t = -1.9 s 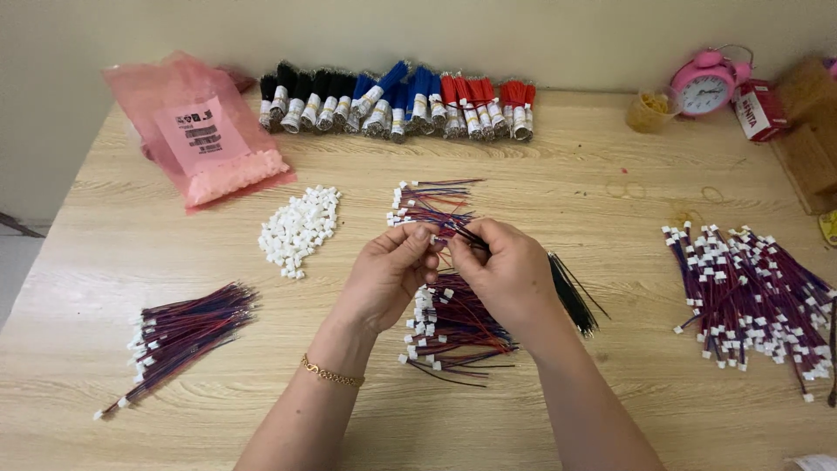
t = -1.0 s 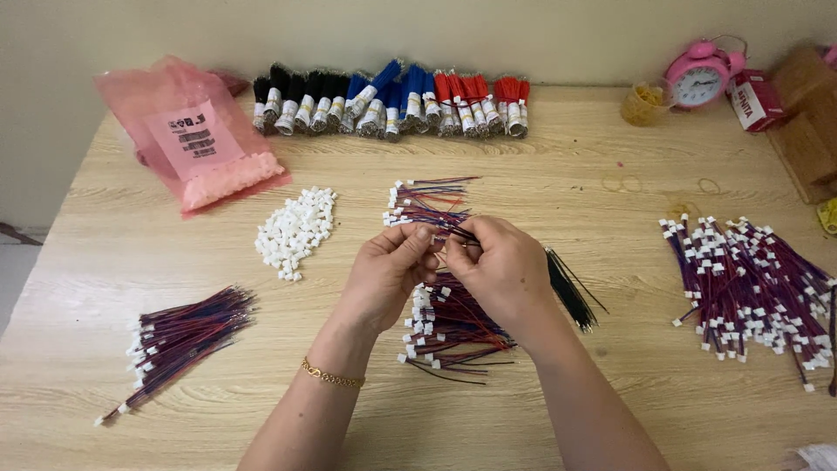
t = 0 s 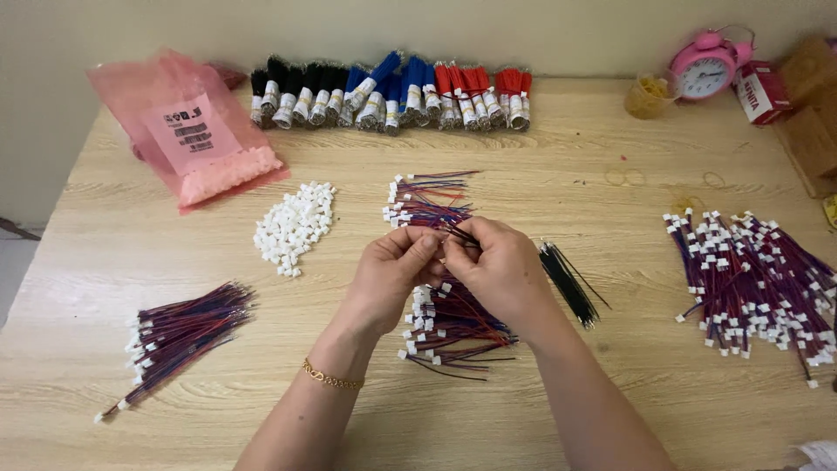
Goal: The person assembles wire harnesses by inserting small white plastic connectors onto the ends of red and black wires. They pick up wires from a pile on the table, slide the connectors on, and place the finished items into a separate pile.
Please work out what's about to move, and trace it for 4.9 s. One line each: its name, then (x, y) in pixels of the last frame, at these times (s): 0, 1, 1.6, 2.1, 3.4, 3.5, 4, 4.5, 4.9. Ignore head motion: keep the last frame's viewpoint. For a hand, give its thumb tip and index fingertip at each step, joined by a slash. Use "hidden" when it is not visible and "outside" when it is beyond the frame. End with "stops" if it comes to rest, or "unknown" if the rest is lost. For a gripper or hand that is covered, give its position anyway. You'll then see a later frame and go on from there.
red and blue wire harness with white connector: hidden (426, 160) (450, 230) (446, 236) (445, 244) (445, 245) (446, 244) (449, 266) hidden
small bunch of black wires: (462, 235) (492, 209) (481, 239) (479, 244) (476, 238) (476, 239) (468, 240) (469, 257) (479, 243)
left hand: (434, 235)/(443, 239) (412, 161)/(410, 162) (441, 229)/(447, 219) (425, 237)/(430, 235) (433, 231)/(445, 238) (433, 232)/(445, 239) (434, 229)/(447, 239) (442, 251)/(446, 264) (398, 178)/(404, 164)
right hand: (450, 245)/(454, 244) (487, 215)/(483, 225) (456, 242)/(459, 243) (457, 243)/(458, 238) (457, 249)/(461, 247) (459, 247)/(464, 247) (459, 247)/(468, 245) (458, 265)/(463, 266) (477, 249)/(474, 261)

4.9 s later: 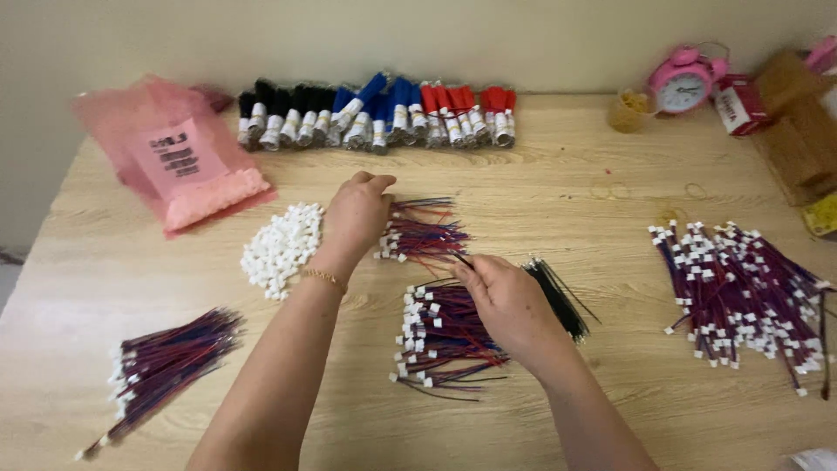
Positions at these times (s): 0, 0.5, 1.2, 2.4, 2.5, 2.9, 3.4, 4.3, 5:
red and blue wire harness with white connector: (416, 201) (409, 202) (447, 261) (433, 259) (434, 260) (435, 260) (440, 266) hidden hidden
red and blue wire harness with white connector: hidden hidden (411, 212) (411, 212) (411, 212) (411, 212) (411, 212) (389, 182) (448, 266)
left hand: (386, 197)/(392, 183) (381, 186)/(382, 191) (443, 262)/(442, 251) (419, 261)/(423, 241) (421, 260)/(425, 240) (424, 260)/(428, 241) (432, 269)/(437, 254) (373, 200)/(374, 192) (439, 263)/(443, 259)
right hand: (464, 269)/(462, 280) (470, 264)/(466, 266) (455, 268)/(449, 266) (449, 260)/(450, 266) (450, 260)/(451, 263) (450, 264)/(456, 265) (449, 269)/(451, 271) (465, 251)/(460, 254) (462, 273)/(455, 273)

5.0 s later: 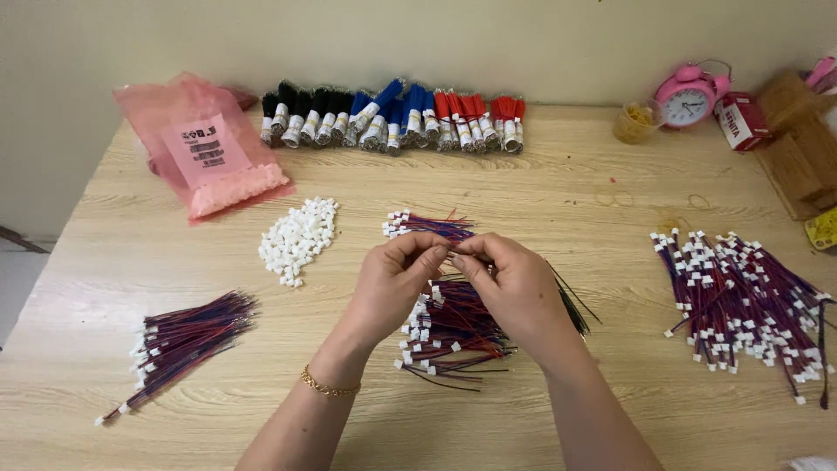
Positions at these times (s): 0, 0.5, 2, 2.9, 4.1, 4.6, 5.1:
red and blue wire harness with white connector: hidden hidden hidden hidden (421, 198) (443, 224) (438, 245)
left hand: (443, 249)/(447, 247) (427, 248)/(437, 238) (435, 255)/(439, 244) (443, 262)/(445, 252) (404, 193)/(405, 186) (422, 228)/(423, 217) (426, 245)/(427, 229)
right hand: (464, 256)/(458, 256) (458, 248)/(458, 247) (459, 253)/(462, 260) (456, 258)/(456, 263) (461, 232)/(459, 234) (459, 240)/(455, 239) (453, 246)/(452, 246)

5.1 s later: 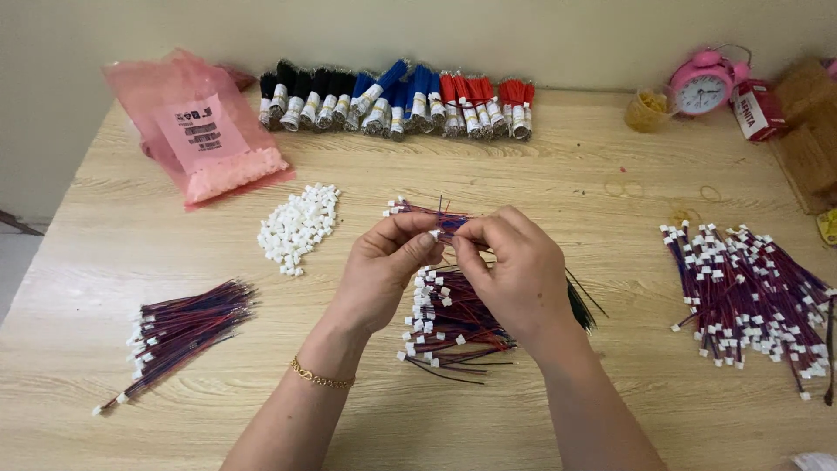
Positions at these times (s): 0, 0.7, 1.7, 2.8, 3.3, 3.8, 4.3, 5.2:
red and blue wire harness with white connector: (445, 237) (452, 238) (449, 244) (451, 247) (449, 242) (452, 243) (451, 271) hidden
small bunch of black wires: hidden hidden hidden hidden hidden hidden (565, 286) (578, 257)
left hand: (431, 236)/(433, 220) (425, 236)/(433, 223) (431, 245)/(438, 232) (434, 243)/(441, 232) (431, 243)/(441, 230) (444, 244)/(447, 231) (445, 262)/(425, 265) (422, 232)/(420, 227)
right hand: (461, 239)/(460, 239) (482, 224)/(479, 226) (462, 246)/(465, 250) (463, 244)/(465, 248) (460, 242)/(465, 248) (457, 240)/(461, 247) (453, 293)/(455, 289) (576, 269)/(583, 271)

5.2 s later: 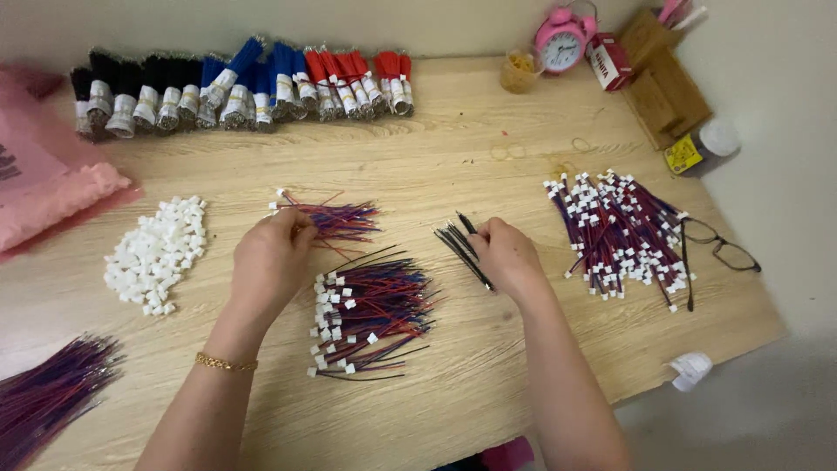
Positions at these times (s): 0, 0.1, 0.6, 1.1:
small bunch of black wires: (469, 229) (479, 217) (505, 194) (486, 211)
left hand: (309, 232)/(307, 227) (313, 231)/(308, 220) (313, 233)/(295, 198) (444, 186)/(439, 155)
right hand: (473, 239)/(481, 239) (478, 233)/(486, 233) (508, 204)/(498, 198) (493, 220)/(481, 220)

